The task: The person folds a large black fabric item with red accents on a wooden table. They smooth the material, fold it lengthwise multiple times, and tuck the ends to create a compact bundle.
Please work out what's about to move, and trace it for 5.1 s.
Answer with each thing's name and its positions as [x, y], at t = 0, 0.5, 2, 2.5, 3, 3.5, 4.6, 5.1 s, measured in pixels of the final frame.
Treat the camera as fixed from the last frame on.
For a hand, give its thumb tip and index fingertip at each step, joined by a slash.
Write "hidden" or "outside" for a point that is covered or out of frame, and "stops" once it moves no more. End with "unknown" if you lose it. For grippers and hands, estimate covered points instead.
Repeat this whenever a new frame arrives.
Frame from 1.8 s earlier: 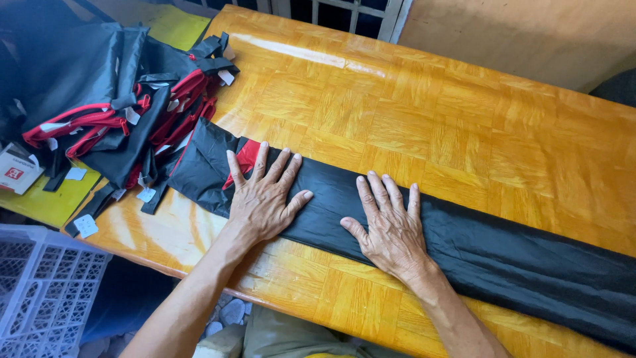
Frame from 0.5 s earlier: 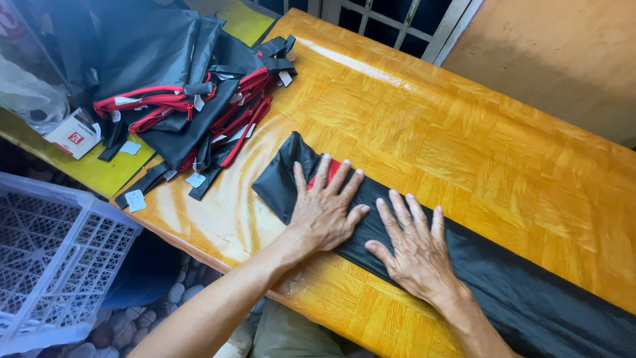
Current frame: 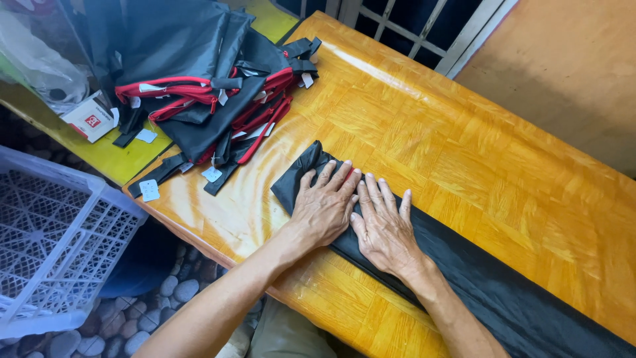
long black fabric garment with red patch: [462, 273] [437, 259] [436, 255] [439, 257] [439, 255] [444, 257] [445, 264] [445, 264]
left hand: [355, 199]/[358, 174] [335, 185]/[333, 160] [293, 166]/[307, 132] [307, 142]/[322, 136] [300, 119]/[307, 130] [317, 136]/[319, 117] [343, 190]/[327, 150] [336, 183]/[319, 143]
right hand: [354, 218]/[360, 183] [340, 200]/[338, 168] [312, 200]/[335, 165] [313, 201]/[336, 166] [313, 201]/[337, 166] [315, 202]/[336, 169] [327, 199]/[339, 167] [325, 198]/[338, 167]

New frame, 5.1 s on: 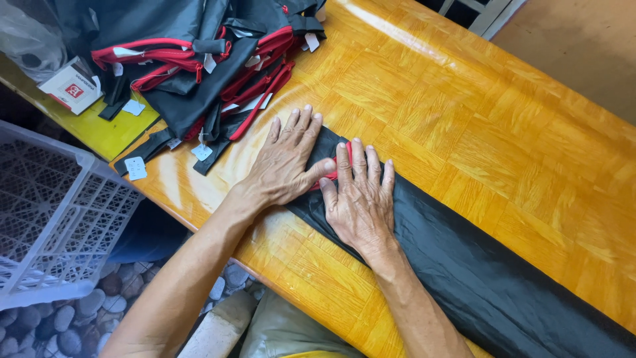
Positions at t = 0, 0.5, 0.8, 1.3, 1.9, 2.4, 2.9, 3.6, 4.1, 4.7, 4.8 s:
long black fabric garment with red patch: [457, 264] [452, 260] [454, 262] [455, 261] [475, 279] stops
left hand: [336, 165]/[320, 117] [313, 194]/[308, 161] [321, 196]/[317, 165] [312, 204]/[309, 169] [298, 189]/[317, 163] [343, 187]/[327, 134] [361, 186]/[362, 139] [363, 212]/[359, 147] [363, 191]/[356, 145] [351, 168]/[321, 104] [388, 205]/[386, 139]
right hand: [323, 182]/[340, 146] [325, 179]/[340, 147] [325, 177]/[340, 146] [324, 176]/[339, 145] [308, 202]/[341, 147] [313, 204]/[342, 149] [295, 219]/[348, 145] [330, 250]/[382, 176] stops

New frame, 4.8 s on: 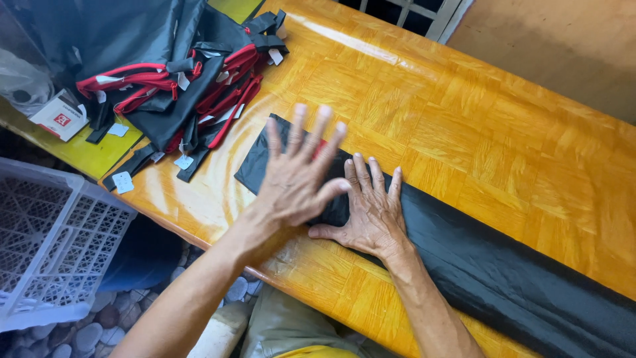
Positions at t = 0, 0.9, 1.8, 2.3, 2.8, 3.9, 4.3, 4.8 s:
left hand: [352, 185]/[343, 127] [348, 214]/[349, 157] [393, 249]/[397, 183] [387, 255]/[398, 185] [461, 285]/[474, 226] [509, 309]/[525, 263] [554, 343]/[577, 291] [553, 345]/[576, 291]
right hand: [309, 235]/[347, 164] [329, 248]/[370, 177] [390, 288]/[421, 206] [426, 295]/[456, 218] [434, 292]/[483, 213] [551, 299]/[592, 269] [564, 295]/[592, 269] [618, 319]/outside

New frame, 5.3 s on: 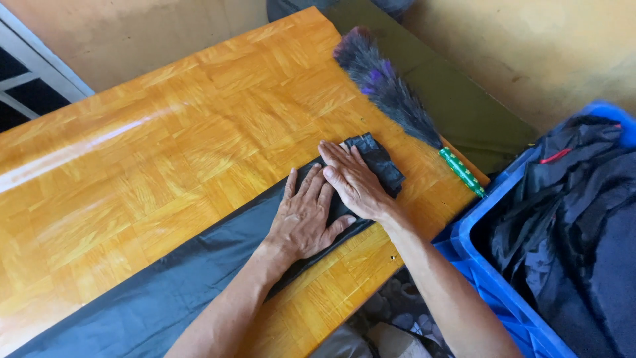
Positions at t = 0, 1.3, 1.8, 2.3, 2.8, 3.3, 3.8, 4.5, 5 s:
long black fabric garment with red patch: [209, 278] [209, 278] [209, 278] [209, 278] [234, 255] [188, 277] [118, 311] [91, 319] [92, 352]
left hand: [352, 223]/[335, 179] [352, 225]/[347, 179] [356, 227]/[347, 178] [358, 225]/[346, 177] [346, 213]/[338, 172] [341, 213]/[327, 180] [263, 151]/[282, 148] [262, 147]/[289, 154] [267, 188]/[273, 180]
right hand: [327, 170]/[318, 146] [344, 163]/[369, 123] [381, 151]/[364, 123] [388, 205]/[418, 189] [355, 195]/[368, 191] [344, 198]/[356, 185] [336, 221]/[312, 203] [284, 206]/[289, 168] [275, 214]/[282, 176]

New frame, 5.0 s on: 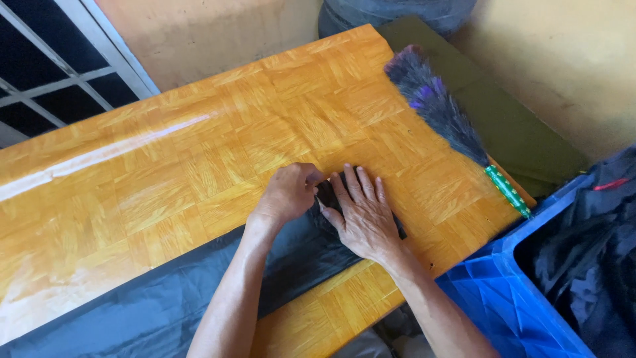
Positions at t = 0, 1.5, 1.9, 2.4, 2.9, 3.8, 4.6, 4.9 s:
long black fabric garment with red patch: [194, 296] [201, 289] [181, 300] [175, 308] [167, 313] [159, 328] [114, 345] [112, 353]
left hand: [317, 186]/[322, 179] [354, 218]/[347, 186] [314, 188]/[323, 176] [312, 184]/[322, 177] [317, 232]/[311, 225] [320, 256]/[303, 224] [246, 229]/[254, 236] [237, 206]/[247, 230]
right hand: [324, 211]/[333, 176] [366, 193]/[363, 172] [321, 207]/[322, 180] [315, 211]/[321, 186] [321, 210]/[329, 175] [361, 233]/[380, 199] [289, 284]/[279, 274] [293, 294]/[252, 292]

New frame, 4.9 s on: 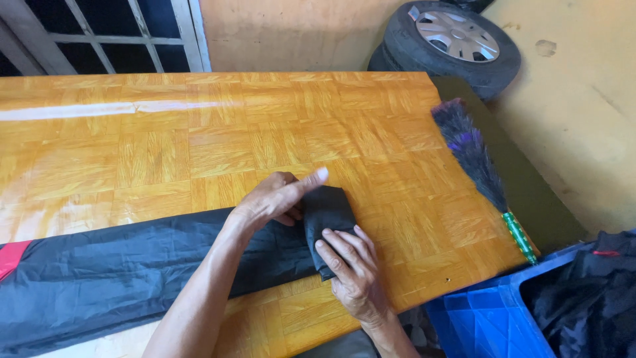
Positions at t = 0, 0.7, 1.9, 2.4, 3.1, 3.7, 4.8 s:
long black fabric garment with red patch: [174, 266] [166, 267] [161, 268] [153, 268] [155, 270] [180, 266] [196, 260]
left hand: [326, 170]/[310, 199] [304, 206]/[296, 202] [289, 224]/[295, 202] [285, 222]/[295, 205] [292, 223]/[295, 205] [322, 220]/[323, 200] [317, 235]/[321, 206]
right hand: [344, 260]/[318, 244] [316, 273]/[333, 209] [284, 241]/[314, 199] [299, 227]/[327, 193] [290, 236]/[324, 194] [320, 231]/[351, 195] [311, 247]/[328, 200]

